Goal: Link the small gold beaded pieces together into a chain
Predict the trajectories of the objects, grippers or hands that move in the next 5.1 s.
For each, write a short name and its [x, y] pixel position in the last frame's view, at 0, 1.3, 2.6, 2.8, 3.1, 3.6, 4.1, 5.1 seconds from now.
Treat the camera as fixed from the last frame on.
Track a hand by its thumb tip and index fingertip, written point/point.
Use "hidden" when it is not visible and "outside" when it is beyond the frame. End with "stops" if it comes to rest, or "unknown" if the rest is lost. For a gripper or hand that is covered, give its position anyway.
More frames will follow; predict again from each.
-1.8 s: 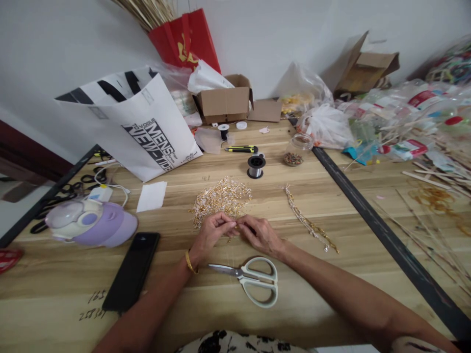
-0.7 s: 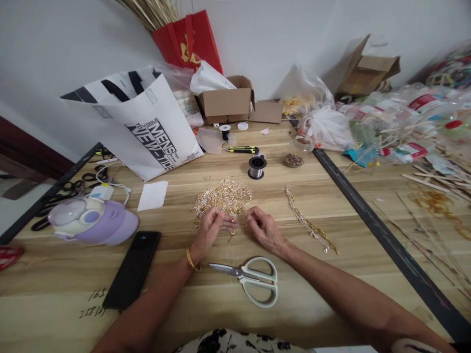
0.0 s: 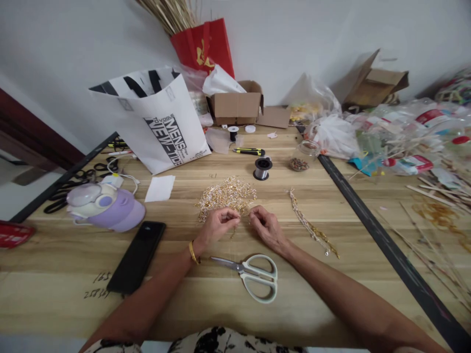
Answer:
left hand: [241, 222]/[240, 218] [239, 224]/[240, 220] [237, 225]/[240, 223] [236, 223]/[239, 224] [233, 220]/[231, 225] [240, 221]/[232, 224] [241, 217]/[235, 222] [244, 222]/[237, 227]
right hand: [251, 216]/[250, 220] [246, 222]/[243, 225] [247, 221]/[244, 225] [247, 222]/[244, 225] [247, 222]/[244, 225] [247, 222]/[242, 223] [247, 223]/[243, 226] [242, 224]/[241, 223]

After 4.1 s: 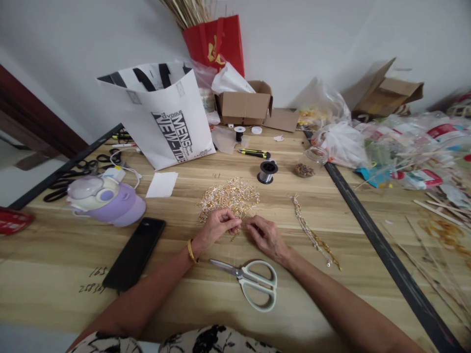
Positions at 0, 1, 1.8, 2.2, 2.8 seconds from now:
small gold beaded piece on thin wire: [235, 232] [241, 234] [246, 229] [247, 226] [237, 236]
left hand: [244, 221]/[237, 226] [246, 226]/[239, 231] [246, 235]/[247, 233] [242, 232]/[241, 232] [220, 238]/[220, 240]
right hand: [249, 227]/[245, 230] [245, 229]/[243, 227] [251, 221]/[251, 224] [254, 218]/[254, 220] [243, 235]/[241, 239]

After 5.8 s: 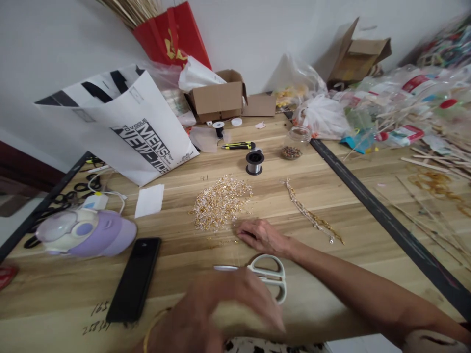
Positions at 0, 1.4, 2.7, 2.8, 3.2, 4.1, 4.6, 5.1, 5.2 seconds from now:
left hand: [247, 296]/[267, 295] [236, 237]/[237, 233] [236, 234]/[233, 241] [235, 232]/[234, 241] [231, 230]/[231, 236] [232, 232]/[242, 226] [232, 232]/[231, 236] [235, 244]/[235, 248] [234, 244]/[235, 248]
right hand: [240, 236]/[240, 241] [239, 236]/[236, 238] [238, 240]/[238, 243] [238, 239]/[240, 243] [238, 239]/[240, 243] [238, 250]/[235, 251] [238, 246]/[236, 247] stops

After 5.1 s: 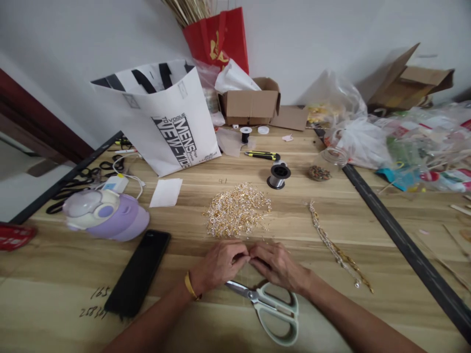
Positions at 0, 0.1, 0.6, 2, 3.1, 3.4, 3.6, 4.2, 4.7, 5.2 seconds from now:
left hand: [247, 258]/[246, 264] [247, 258]/[247, 264] [246, 257]/[245, 265] [234, 228]/[238, 230] [244, 217]/[242, 219] [247, 218]/[242, 219] [250, 221]/[243, 221] [250, 225]/[247, 221] [249, 239]/[248, 237] [248, 244]/[248, 242]

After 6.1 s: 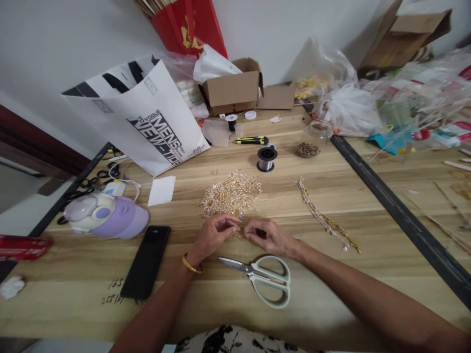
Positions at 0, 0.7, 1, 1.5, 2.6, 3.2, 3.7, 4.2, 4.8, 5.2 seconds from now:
left hand: [240, 230]/[241, 224] [240, 232]/[241, 233] [235, 229]/[237, 231] [227, 231]/[233, 233] [241, 232]/[240, 233] [241, 232]/[241, 234] [243, 233]/[242, 234] [246, 233]/[243, 234] stops

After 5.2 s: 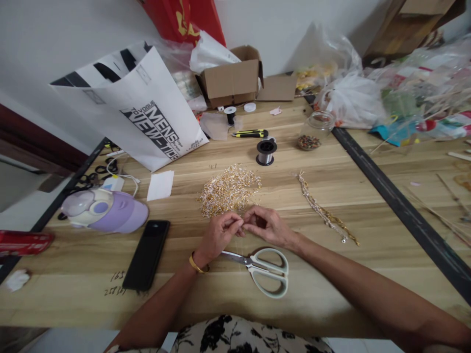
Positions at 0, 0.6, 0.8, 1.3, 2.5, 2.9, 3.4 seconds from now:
right hand: [244, 228]/[246, 225] [245, 223]/[247, 227] [246, 223]/[248, 227] [248, 222]/[239, 214] [245, 234]/[234, 208] [244, 229]/[241, 229] [246, 225]/[244, 228]

